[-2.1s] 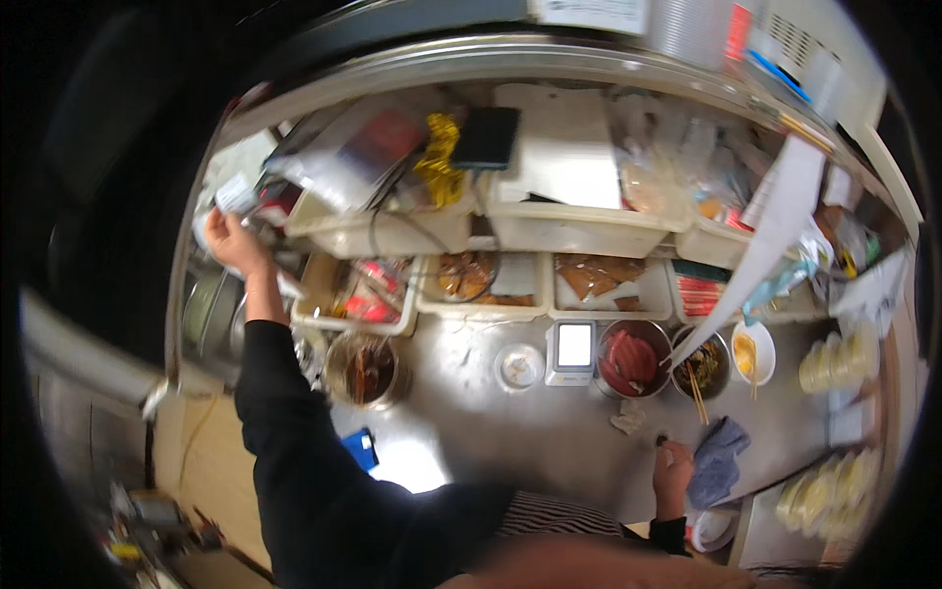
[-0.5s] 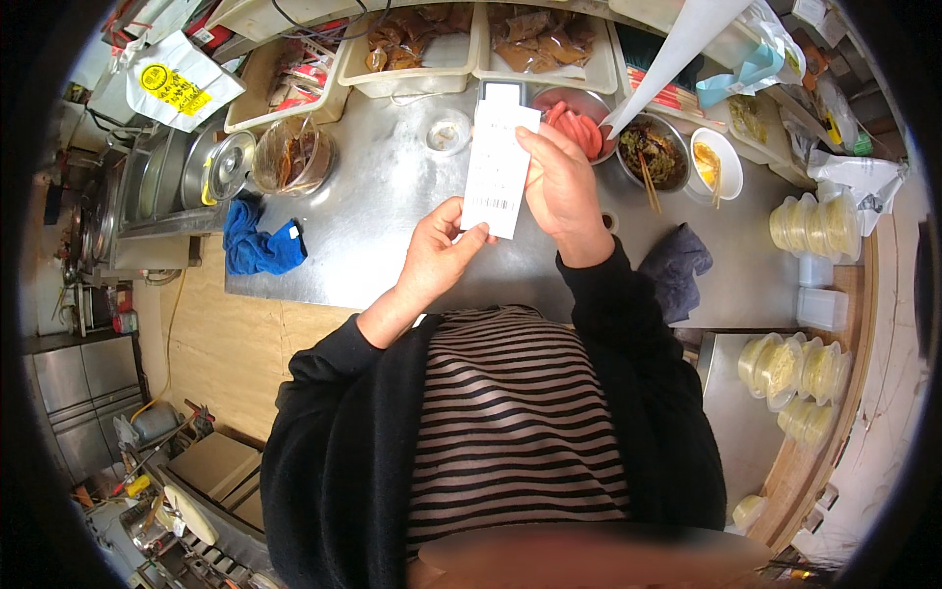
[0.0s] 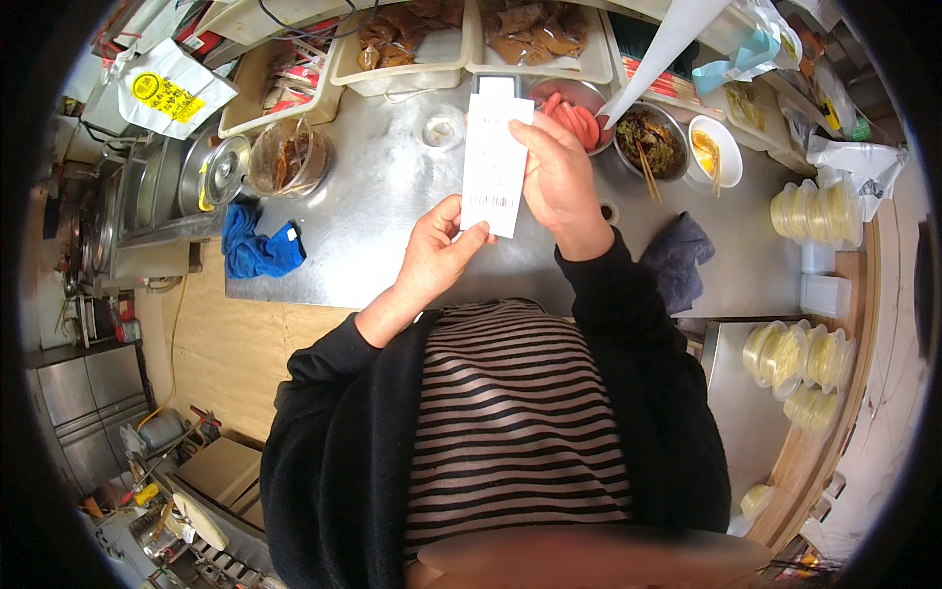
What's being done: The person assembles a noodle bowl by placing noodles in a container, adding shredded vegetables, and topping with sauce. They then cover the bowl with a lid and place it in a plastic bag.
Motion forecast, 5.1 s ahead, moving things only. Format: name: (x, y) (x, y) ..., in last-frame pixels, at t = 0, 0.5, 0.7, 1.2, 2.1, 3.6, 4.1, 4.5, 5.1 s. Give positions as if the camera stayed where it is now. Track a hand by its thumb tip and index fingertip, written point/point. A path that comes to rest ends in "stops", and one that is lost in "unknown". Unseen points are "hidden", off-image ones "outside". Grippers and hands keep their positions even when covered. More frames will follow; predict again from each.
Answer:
white paper receipt: (496, 166) (496, 167) (495, 167) (493, 170) (490, 172) (488, 170) (479, 168) (491, 167) (461, 189)

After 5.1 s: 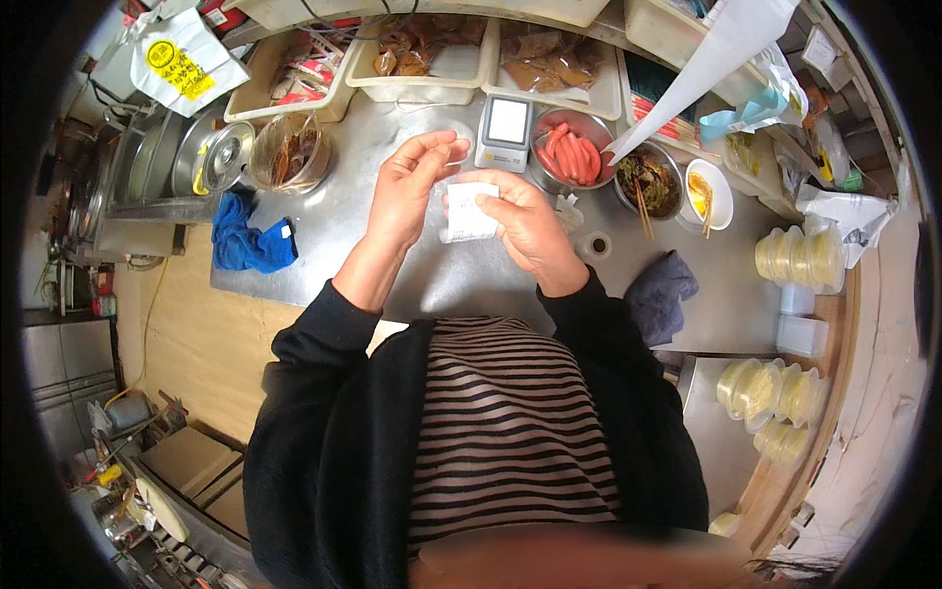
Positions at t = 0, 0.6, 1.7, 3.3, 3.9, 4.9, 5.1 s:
white paper receipt: (471, 211) (477, 219) (453, 181) (449, 183) (450, 184) (454, 190) (457, 190)
left hand: (441, 149)/(456, 137) (475, 210)/(490, 201) (424, 142)/(454, 123) (414, 135)/(447, 124) (415, 135)/(447, 124) (423, 141)/(457, 131) (407, 132)/(452, 130)
right hand: (479, 198)/(461, 179) (494, 181)/(484, 165) (485, 223)/(468, 219) (480, 230)/(461, 228) (475, 230)/(459, 222) (469, 223)/(453, 217) (470, 221)/(453, 216)

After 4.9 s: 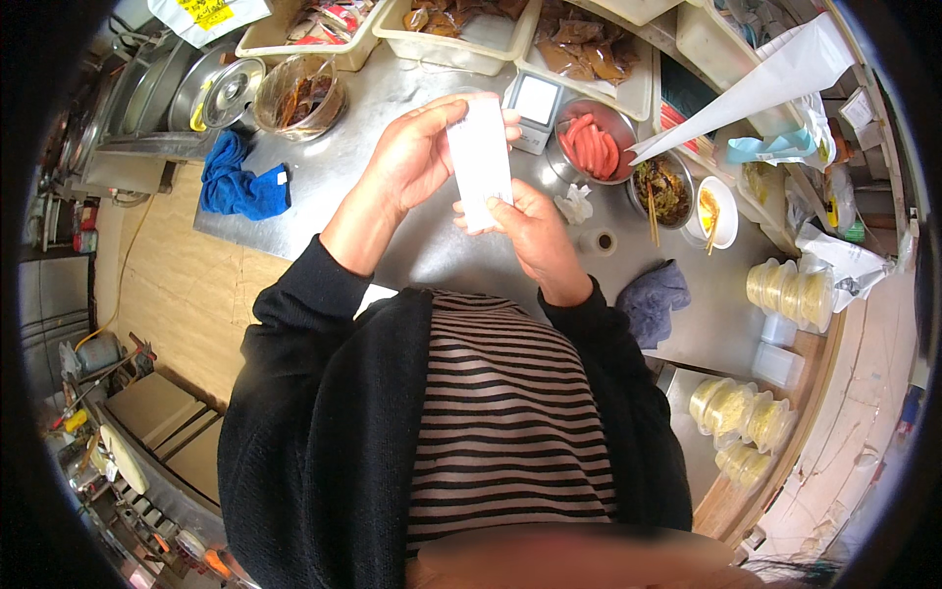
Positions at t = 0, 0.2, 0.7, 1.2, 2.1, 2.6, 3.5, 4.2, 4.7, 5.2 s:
white paper receipt: (480, 161) (483, 161) (485, 159) (490, 158) (496, 153) (495, 150) (509, 139) outside outside outside
left hand: (458, 102)/(494, 100) (443, 89)/(488, 97) (418, 116)/(455, 127) (439, 134)/(464, 140) (442, 150)/(464, 154) (445, 153)/(465, 157) (444, 195)/(462, 204) (423, 215)/(439, 222) (404, 221)/(420, 228) (408, 221)/(422, 228)
right hand: (488, 198)/(471, 188) (490, 195)/(472, 187) (493, 191)/(474, 184) (496, 190)/(478, 185) (501, 188)/(481, 178) (499, 185)/(481, 176) (511, 174)/(493, 166) outside outside outside

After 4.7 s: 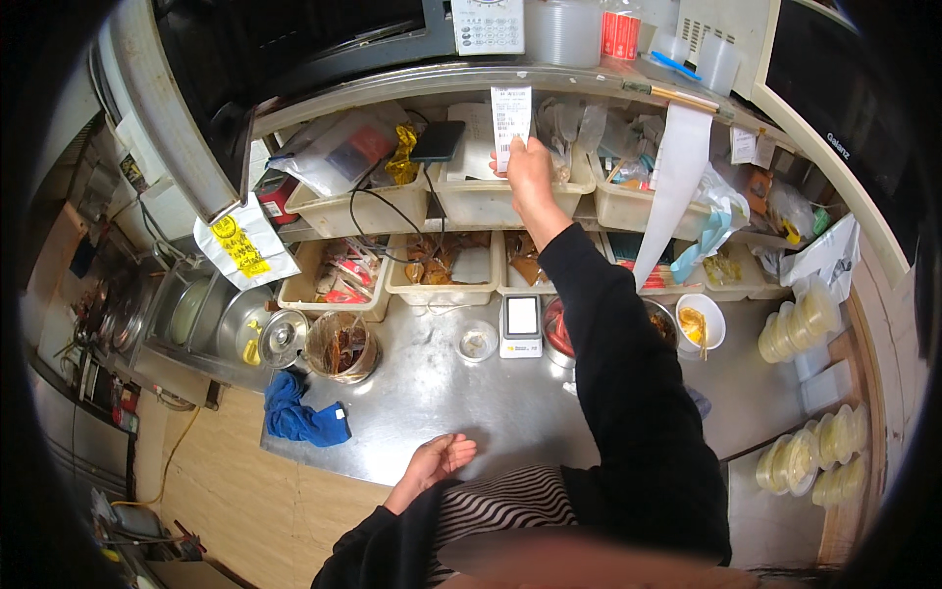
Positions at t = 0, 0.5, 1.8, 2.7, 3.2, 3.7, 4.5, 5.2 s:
clear plastic bowl of noodles: (818, 312) (818, 312) (813, 312) (733, 354) (605, 430) (580, 444) (466, 513) (410, 512)
clear round plastic lid: (829, 308) (829, 308) (822, 305) (738, 350) (606, 427) (579, 441) (514, 409) hidden
left hand: (448, 436)/(462, 439) (451, 435)/(464, 438) (570, 437)/(574, 445) (625, 370)/(645, 390) (592, 409)/(603, 409) (563, 419)/(580, 416) (433, 522)/(443, 500) (389, 535)/(388, 512)
right hand: (515, 135)/(502, 142) (520, 126)/(506, 129) (821, 322)/(809, 339) (753, 387)/(744, 373) (636, 451)/(630, 439) (615, 458)/(624, 425) (543, 420)/(530, 415) (436, 441)/(426, 441)

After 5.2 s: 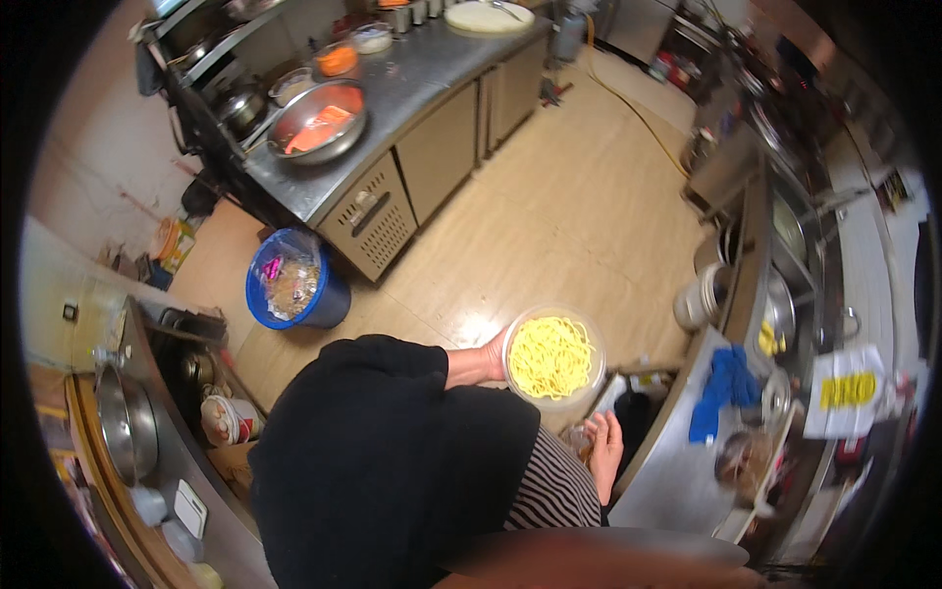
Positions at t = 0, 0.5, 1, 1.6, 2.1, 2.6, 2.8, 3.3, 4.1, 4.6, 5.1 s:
clear plastic bowl of noodles: (552, 356) (532, 250) (484, 155) (409, 104) (377, 72) stops
orange plastic grater: (318, 128) (318, 128) (318, 128) (318, 128) (318, 128) (318, 128) (318, 128) (318, 128) (315, 126) (281, 130) (270, 158)
handful of shredded cucumber: hidden hidden hidden hidden hidden hidden hidden hidden hidden (306, 127) (303, 176)
left hand: (539, 318)/(565, 334) (499, 218)/(527, 227) (337, 190)/(333, 194) (287, 152)/(288, 154) (305, 83)/(304, 80) (349, 81)/(346, 78) (352, 90)/(349, 87) (352, 104)/(349, 102) (303, 143)/(294, 141) (284, 143)/(278, 151) (283, 167)/(286, 172)
right hand: (603, 424)/(607, 411) (566, 265)/(551, 259) (512, 157)/(499, 160) (428, 101)/(422, 107) (380, 66)/(370, 66) (335, 73)/(322, 82) (334, 70)/(318, 77) (321, 84)/(309, 102) (333, 66)/(329, 70) (314, 89)/(312, 99) (309, 182)/(294, 181)

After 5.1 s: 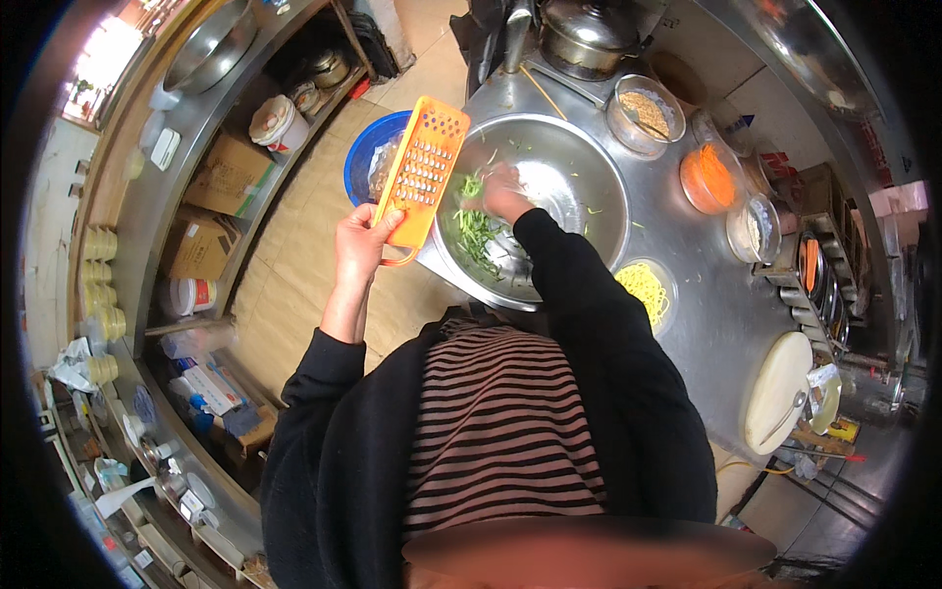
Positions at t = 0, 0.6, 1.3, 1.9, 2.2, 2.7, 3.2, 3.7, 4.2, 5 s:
orange plastic grater: (421, 175) (454, 175) (491, 170) (509, 180) (514, 184) (508, 196) (496, 200) (521, 207) stops
handful of shredded cucumber: (474, 196) (479, 226) (578, 201) (640, 287) (636, 287) (635, 283) (649, 287) stops
handful of shredded carrot: hidden hidden hidden hidden hidden hidden hidden (711, 172) (715, 176) (741, 189)
left hand: (399, 212)/(394, 218) (424, 209)/(420, 210) (460, 194)/(457, 196) (479, 199)/(475, 200) (484, 202)/(479, 206) (481, 209)/(477, 212) (481, 215)/(472, 203) (592, 322)/(582, 326) (592, 318)/(587, 327) (602, 308)/(603, 308)
right hand: (468, 207)/(481, 175) (483, 212)/(480, 206) (570, 213)/(571, 193) (657, 292)/(656, 271) (631, 291)/(624, 273) (649, 304)/(649, 284) (694, 289)/(701, 279) (713, 170)/(725, 168) (717, 168)/(721, 168) (745, 193)/(740, 186)

